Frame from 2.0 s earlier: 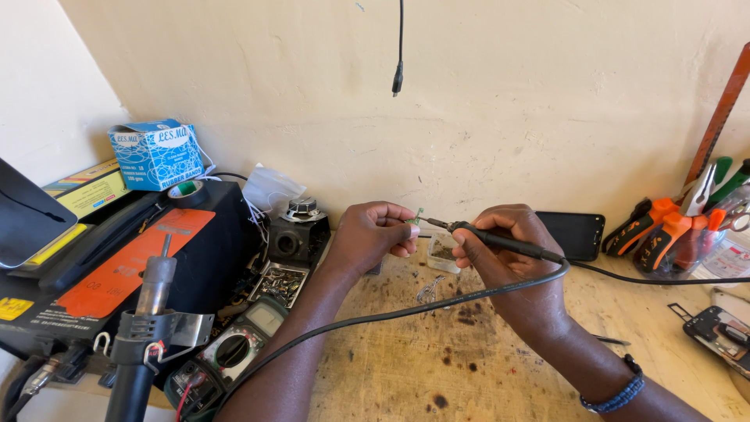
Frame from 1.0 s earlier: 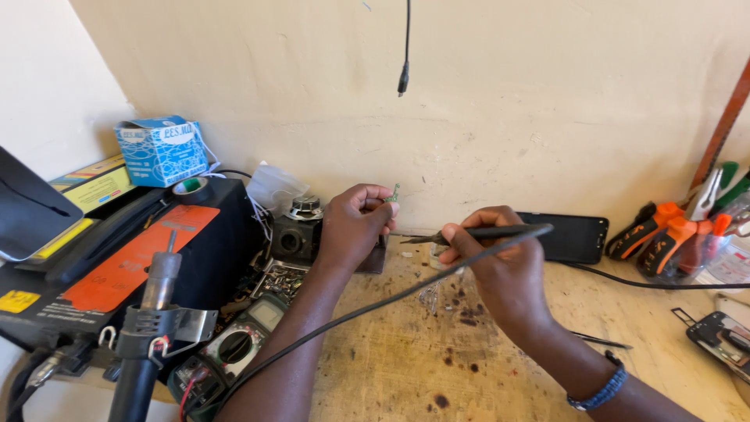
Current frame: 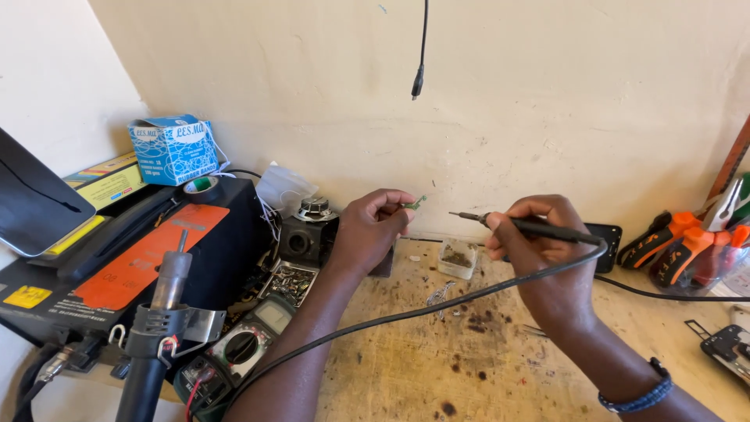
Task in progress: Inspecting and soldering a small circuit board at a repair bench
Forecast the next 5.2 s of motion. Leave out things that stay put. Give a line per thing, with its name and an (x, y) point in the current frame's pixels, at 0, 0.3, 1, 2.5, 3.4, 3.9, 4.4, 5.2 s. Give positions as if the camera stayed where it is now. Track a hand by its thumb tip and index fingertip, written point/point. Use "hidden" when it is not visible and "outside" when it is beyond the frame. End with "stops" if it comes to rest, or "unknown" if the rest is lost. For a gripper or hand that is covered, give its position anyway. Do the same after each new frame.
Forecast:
black corded soldering iron: (524, 226) (515, 235) (510, 238) (284, 251) (283, 270) stops
small green circuit board: (414, 205) (416, 207) (422, 211) (472, 248) (456, 234) stops
left hand: (406, 216)/(411, 202) (409, 218)/(414, 204) (413, 220)/(417, 204) (470, 255)/(472, 237) (460, 247)/(458, 223) (456, 243)/(457, 222) (456, 244)/(458, 223) (462, 249)/(463, 228)
right hand: (490, 215)/(508, 215) (485, 226)/(499, 225) (480, 230)/(494, 230) (298, 254)/(277, 243) (476, 246)/(470, 235) (476, 242)/(471, 236) (477, 242)/(471, 235) (478, 242)/(477, 233)

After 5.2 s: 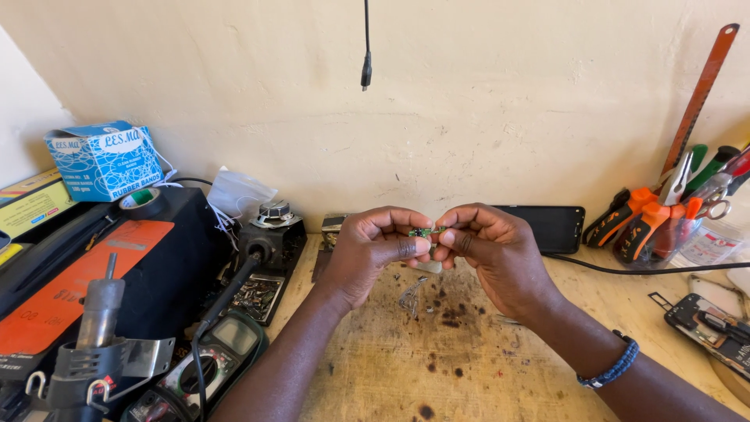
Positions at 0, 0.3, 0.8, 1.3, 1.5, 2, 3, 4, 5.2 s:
small green circuit board: (424, 232) (425, 231) (425, 233) (424, 231) (424, 228) (435, 234) (446, 236) stops
left hand: (427, 244)/(428, 223) (426, 244)/(426, 221) (428, 247)/(430, 224) (422, 239)/(425, 212) (418, 230)/(422, 200) (427, 239)/(432, 235) stops
right hand: (443, 235)/(442, 226) (444, 235)/(440, 223) (447, 230)/(441, 220) (441, 239)/(437, 230) (435, 247)/(435, 237) stops

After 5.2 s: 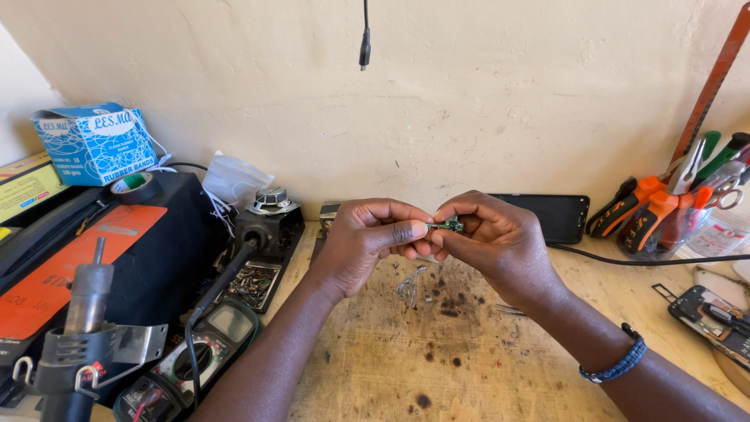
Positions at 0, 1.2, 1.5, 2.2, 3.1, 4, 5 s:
black corded soldering iron: (230, 274) (230, 274) (219, 285) (303, 152) (391, 191) (475, 179) (515, 194)
small green circuit board: (445, 225) (416, 212) (410, 209) hidden hidden hidden hidden
left hand: (424, 229)/(430, 219) (411, 222)/(413, 211) (410, 221)/(408, 203) (306, 209)/(276, 186) (322, 220)/(326, 238) (340, 228)/(348, 231) (412, 267)/(412, 260)
right hand: (434, 237)/(436, 220) (285, 272)/(267, 243) (254, 283)/(219, 267) (302, 179)/(267, 147) (364, 190)/(385, 195) (459, 174)/(468, 175) (477, 203)/(491, 195)

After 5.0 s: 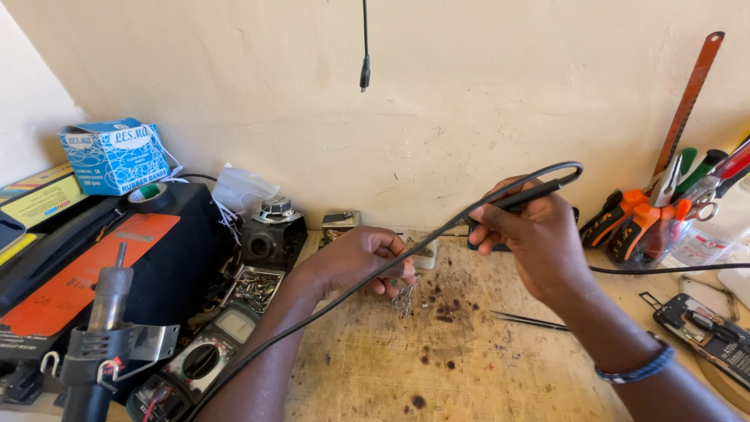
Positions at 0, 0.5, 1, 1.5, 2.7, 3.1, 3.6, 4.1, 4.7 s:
black corded soldering iron: (506, 204) (468, 209) (485, 229) (479, 233) (475, 233) (497, 225) (493, 227) stops
left hand: (410, 272)/(410, 266) (397, 234)/(396, 232) (413, 272)/(413, 270) (412, 274)/(412, 271) (412, 270)/(410, 266) (392, 243)/(392, 239) stops
right hand: (470, 212)/(483, 205) (445, 211)/(463, 212) (465, 218)/(476, 231) (459, 219)/(470, 231) (455, 221)/(468, 233) (474, 216)/(486, 225) (465, 220)/(476, 226) (465, 225)/(476, 229) (464, 227)/(475, 232)

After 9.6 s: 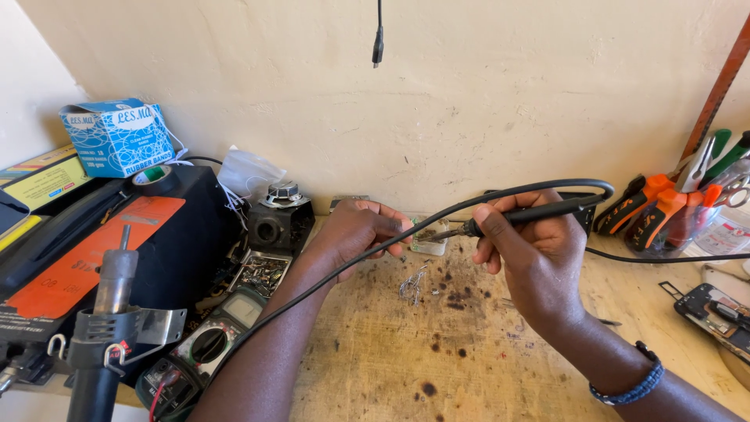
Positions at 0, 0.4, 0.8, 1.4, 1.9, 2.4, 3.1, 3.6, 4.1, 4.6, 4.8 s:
black corded soldering iron: (512, 217) (498, 221) (489, 224) (489, 225) (507, 218) (505, 219) stops

